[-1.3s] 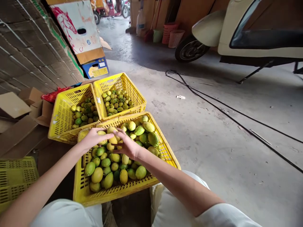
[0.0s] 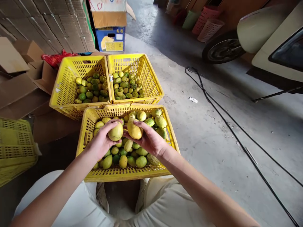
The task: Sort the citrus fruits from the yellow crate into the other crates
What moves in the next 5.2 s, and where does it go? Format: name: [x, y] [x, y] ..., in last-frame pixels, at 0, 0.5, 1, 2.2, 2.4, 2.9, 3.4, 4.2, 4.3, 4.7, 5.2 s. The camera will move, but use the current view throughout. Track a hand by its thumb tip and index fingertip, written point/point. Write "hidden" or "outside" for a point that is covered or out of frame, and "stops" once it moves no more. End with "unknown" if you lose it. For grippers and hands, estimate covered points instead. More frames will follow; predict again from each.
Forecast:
round yellow-green lemon with brown spots: [116, 132] [112, 134] [114, 134] [111, 129] [115, 132] [119, 133] [123, 128] [114, 127] [113, 127] [113, 122] [112, 124]
large oval yellow lemon: [134, 129] [140, 131] [140, 128] [142, 131] [140, 134] [141, 130] [142, 126] stops
left hand: [118, 123]/[120, 122] [115, 125]/[117, 125] [115, 122]/[117, 125] [119, 122]/[114, 122] [127, 131]/[118, 127] [130, 129]/[122, 128] [124, 123]/[124, 121] [120, 119]/[118, 119] [117, 118]/[115, 119] [109, 116]/[112, 115] [109, 118]/[112, 117]
right hand: [132, 122]/[131, 120] [141, 121]/[140, 122] [143, 121]/[140, 120] [139, 126]/[139, 123] [134, 129]/[134, 125] [137, 122]/[138, 123] [143, 120]/[139, 120] [145, 118]/[143, 119] [146, 117]/[143, 118] [148, 116]/[142, 115] [147, 117]/[140, 116]

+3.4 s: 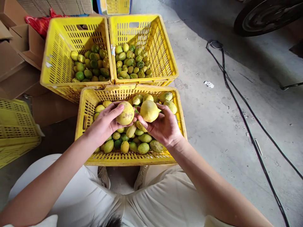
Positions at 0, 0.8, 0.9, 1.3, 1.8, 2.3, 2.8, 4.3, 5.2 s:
round yellow-green lemon with brown spots: [125, 113] [115, 111] [113, 112] [112, 105] [112, 108] [113, 113] [109, 117] [118, 116] [118, 123]
large oval yellow lemon: [149, 111] [152, 112] [153, 112] [152, 108] [152, 110] [144, 118] [145, 115] [143, 112] [145, 117]
left hand: [127, 106]/[127, 105] [121, 102]/[119, 101] [118, 100]/[116, 101] [108, 98]/[112, 96] [108, 100]/[111, 99] [114, 103]/[116, 104] [114, 108]/[110, 109] [115, 107]/[115, 105] [114, 115]/[117, 113]
right hand: [151, 104]/[146, 104] [154, 102]/[150, 103] [155, 100]/[150, 102] [158, 99]/[151, 98] [157, 100]/[148, 99] [138, 110]/[141, 107] [146, 105]/[142, 107] [149, 110]/[141, 106] [154, 109]/[143, 112]

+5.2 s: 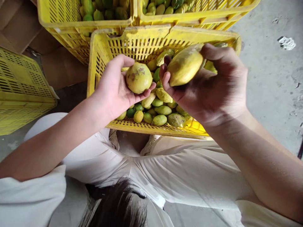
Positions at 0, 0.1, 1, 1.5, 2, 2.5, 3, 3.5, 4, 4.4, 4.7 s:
round yellow-green lemon with brown spots: [139, 78] [137, 77] [130, 61] [136, 53] [146, 50] [137, 46] [130, 65] [131, 66] [133, 63] [134, 67] [132, 60]
large oval yellow lemon: [185, 66] [193, 65] [199, 62] [206, 55] [208, 45] [205, 47] [192, 60] [184, 61] [188, 69] [200, 63] [189, 65]
left hand: [135, 62]/[139, 61] [130, 63]/[138, 55] [137, 31]/[139, 34] [140, 22]/[149, 30] [148, 28]/[156, 20] [128, 33]/[147, 7] [139, 48]/[139, 42] [146, 47]/[135, 47] [133, 32]/[140, 36] [149, 45]/[140, 44] [137, 21]/[141, 29]
right hand: [203, 54]/[190, 48] [210, 42]/[190, 48] [211, 37]/[196, 34] [227, 22]/[211, 28] [222, 12]/[211, 25] [214, 35]/[205, 28] [193, 41]/[193, 42] [194, 45]/[205, 40] [197, 37]/[186, 49] [207, 28]/[200, 40] [208, 29]/[185, 40]

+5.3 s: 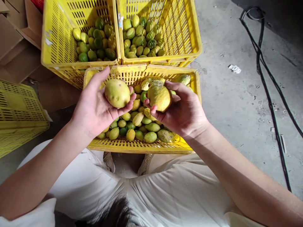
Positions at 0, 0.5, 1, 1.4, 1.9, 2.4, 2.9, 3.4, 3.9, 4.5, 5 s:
round yellow-green lemon with brown spots: [117, 93] [120, 97] [124, 91] [120, 88] [118, 92] [125, 97] [116, 96] [120, 100] [121, 104] [129, 112] [123, 112]
large oval yellow lemon: [159, 96] [153, 95] [154, 93] [155, 92] [159, 94] [156, 95] [165, 98] [161, 97] [160, 96] [139, 103] [90, 32]
left hand: [110, 70]/[122, 76] [126, 80]/[125, 82] [119, 83]/[121, 75] [119, 73]/[118, 75] [120, 74]/[120, 81] [120, 87]/[125, 83] [120, 81]/[122, 85] [123, 84]/[125, 83] [128, 86]/[129, 93] [124, 102]/[129, 102] [119, 102]/[122, 103]
right hand: [159, 83]/[157, 84] [153, 88]/[155, 82] [160, 86]/[157, 77] [157, 82]/[162, 79] [161, 81]/[165, 81] [157, 83]/[155, 87] [161, 76]/[157, 88] [157, 78]/[154, 83] [167, 81]/[154, 82] [142, 91]/[134, 95] [136, 28]/[124, 32]

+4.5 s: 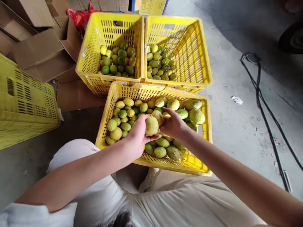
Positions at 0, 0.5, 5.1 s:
round yellow-green lemon with brown spots: [151, 125] [145, 124] hidden
large oval yellow lemon: [158, 118] [129, 56] hidden
small yellow lemon: [129, 102] [129, 102] [137, 101]
left hand: [147, 115]/[153, 117] [142, 114]/[145, 117] [140, 103]/[136, 100]
right hand: [161, 108]/[153, 110] [169, 60]/[157, 60] [150, 122]/[148, 117]

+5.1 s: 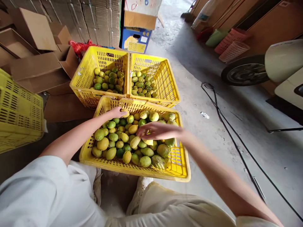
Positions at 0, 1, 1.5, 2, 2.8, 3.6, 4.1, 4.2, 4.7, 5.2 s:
small yellow lemon: [125, 113] [128, 109] [133, 107] [131, 105] [129, 102] [130, 103] stops
small oval greenish lemon: hidden [144, 113] [151, 107] [153, 111] [150, 109] [150, 106] [148, 107] [148, 107] [147, 110] [150, 109]
left hand: [127, 115]/[124, 112] [133, 104]/[132, 106] [138, 103]/[137, 103] [136, 102]/[132, 101] [133, 98]/[130, 97] [131, 97]/[133, 98] [134, 99]/[136, 100] [130, 99]/[135, 100] [136, 99]/[135, 100] [137, 102]/[132, 98]
right hand: [135, 130]/[134, 127] [146, 108]/[144, 107] [152, 100]/[149, 101] [149, 102]/[153, 102] [150, 101]/[149, 103] [151, 100]/[150, 99] [147, 100]/[147, 102] [149, 102]/[148, 101] [145, 102]/[145, 102] [145, 103]/[150, 102]

